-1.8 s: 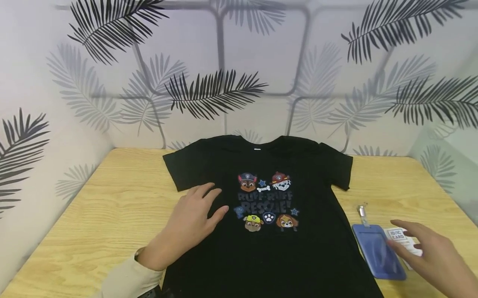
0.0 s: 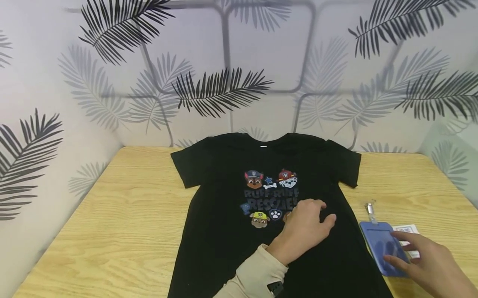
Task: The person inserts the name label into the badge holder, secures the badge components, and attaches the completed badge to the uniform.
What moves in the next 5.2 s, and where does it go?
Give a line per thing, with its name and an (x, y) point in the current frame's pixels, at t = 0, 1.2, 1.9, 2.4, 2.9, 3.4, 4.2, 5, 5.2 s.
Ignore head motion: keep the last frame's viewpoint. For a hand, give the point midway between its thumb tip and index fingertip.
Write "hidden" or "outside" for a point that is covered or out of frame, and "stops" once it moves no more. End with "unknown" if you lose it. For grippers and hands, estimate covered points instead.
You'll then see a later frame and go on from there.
blue plastic badge holder: (385, 248) (386, 249) (385, 251) (382, 241) (377, 229) (368, 222) (356, 228) (344, 224) (342, 222)
metal badge clip with clear strap: (370, 211) (371, 211) (364, 214) (359, 204) (350, 193) (338, 189) (317, 198) (300, 203) (294, 214)
left hand: (324, 205) (357, 221) (358, 217) (356, 212) (349, 204) (338, 199) (322, 209) (292, 206) (290, 207)
right hand: (375, 240) (384, 247) (386, 259) (388, 251) (385, 232) (379, 224) (364, 221) (362, 216) (361, 215)

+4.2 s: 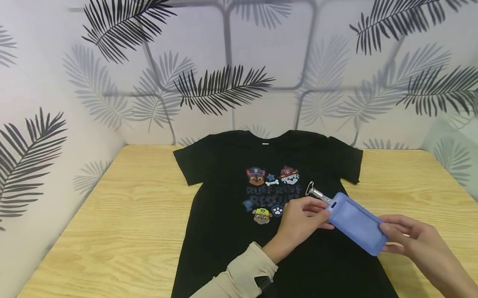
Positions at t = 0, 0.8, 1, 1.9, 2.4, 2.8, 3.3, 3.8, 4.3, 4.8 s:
blue plastic badge holder: (358, 223) (346, 220) (344, 218) (312, 203) (330, 216) (319, 226) (315, 232) (316, 230) (310, 212) (312, 211)
metal badge clip with clear strap: (319, 195) (302, 200) (296, 211) (297, 200) (313, 214) (311, 220) (313, 218) (312, 214) (300, 200) (298, 198)
left hand: (324, 205) (294, 203) (292, 203) (292, 200) (310, 215) (310, 221) (313, 218) (310, 214) (296, 202) (293, 202)
right hand: (366, 217) (364, 212) (363, 210) (348, 211) (329, 215) (320, 218) (322, 217) (326, 218) (309, 203) (303, 207)

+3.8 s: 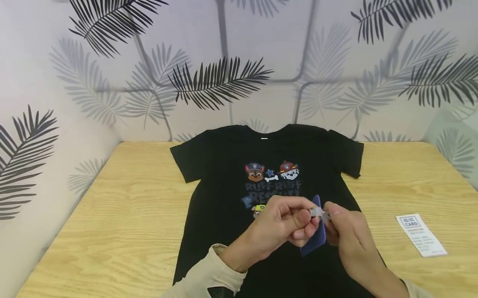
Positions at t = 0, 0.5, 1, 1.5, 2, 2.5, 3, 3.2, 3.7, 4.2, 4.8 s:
blue plastic badge holder: (316, 228) (310, 210) (313, 210) (318, 204) (320, 202) (327, 196) (326, 200) (325, 201) (322, 204) (320, 206) (320, 208)
metal badge clip with clear strap: (312, 213) (300, 198) (298, 197) (300, 195) (293, 194) (290, 196) (287, 200) (287, 205) (288, 216) (285, 219) (281, 220)
left hand: (310, 212) (295, 200) (293, 200) (293, 194) (287, 192) (283, 195) (281, 198) (281, 202) (283, 211) (279, 213) (288, 198)
right hand: (327, 216) (309, 201) (303, 204) (306, 200) (309, 199) (315, 193) (312, 196) (311, 197) (308, 199) (305, 202) (304, 204)

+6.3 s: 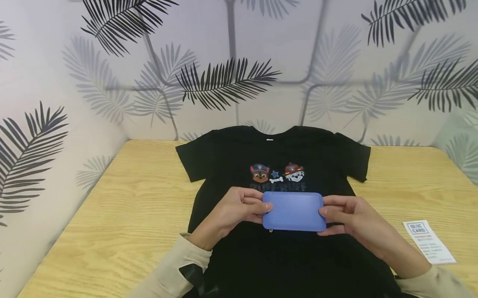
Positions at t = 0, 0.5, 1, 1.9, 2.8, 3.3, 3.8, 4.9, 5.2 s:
blue plastic badge holder: (294, 211) (292, 219) (292, 221) (292, 222) (294, 225) (294, 228) (297, 242) (291, 227) (288, 227)
left hand: (270, 200) (268, 209) (267, 208) (265, 210) (267, 213) (268, 213) (272, 213) (265, 215) (263, 211)
right hand: (311, 203) (309, 211) (309, 213) (311, 216) (313, 218) (314, 221) (298, 226) (307, 213) (307, 218)

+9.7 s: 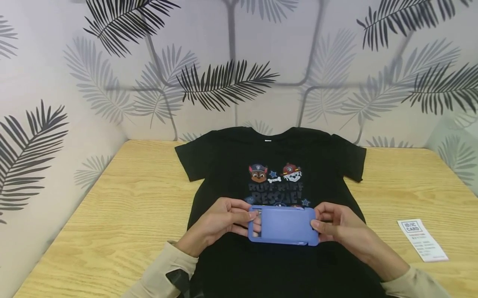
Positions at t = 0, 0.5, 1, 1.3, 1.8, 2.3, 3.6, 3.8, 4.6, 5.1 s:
right hand: (306, 215) (307, 215) (315, 215) (315, 214) (317, 215) (317, 215) (319, 216) (319, 216) (322, 216) (325, 217)

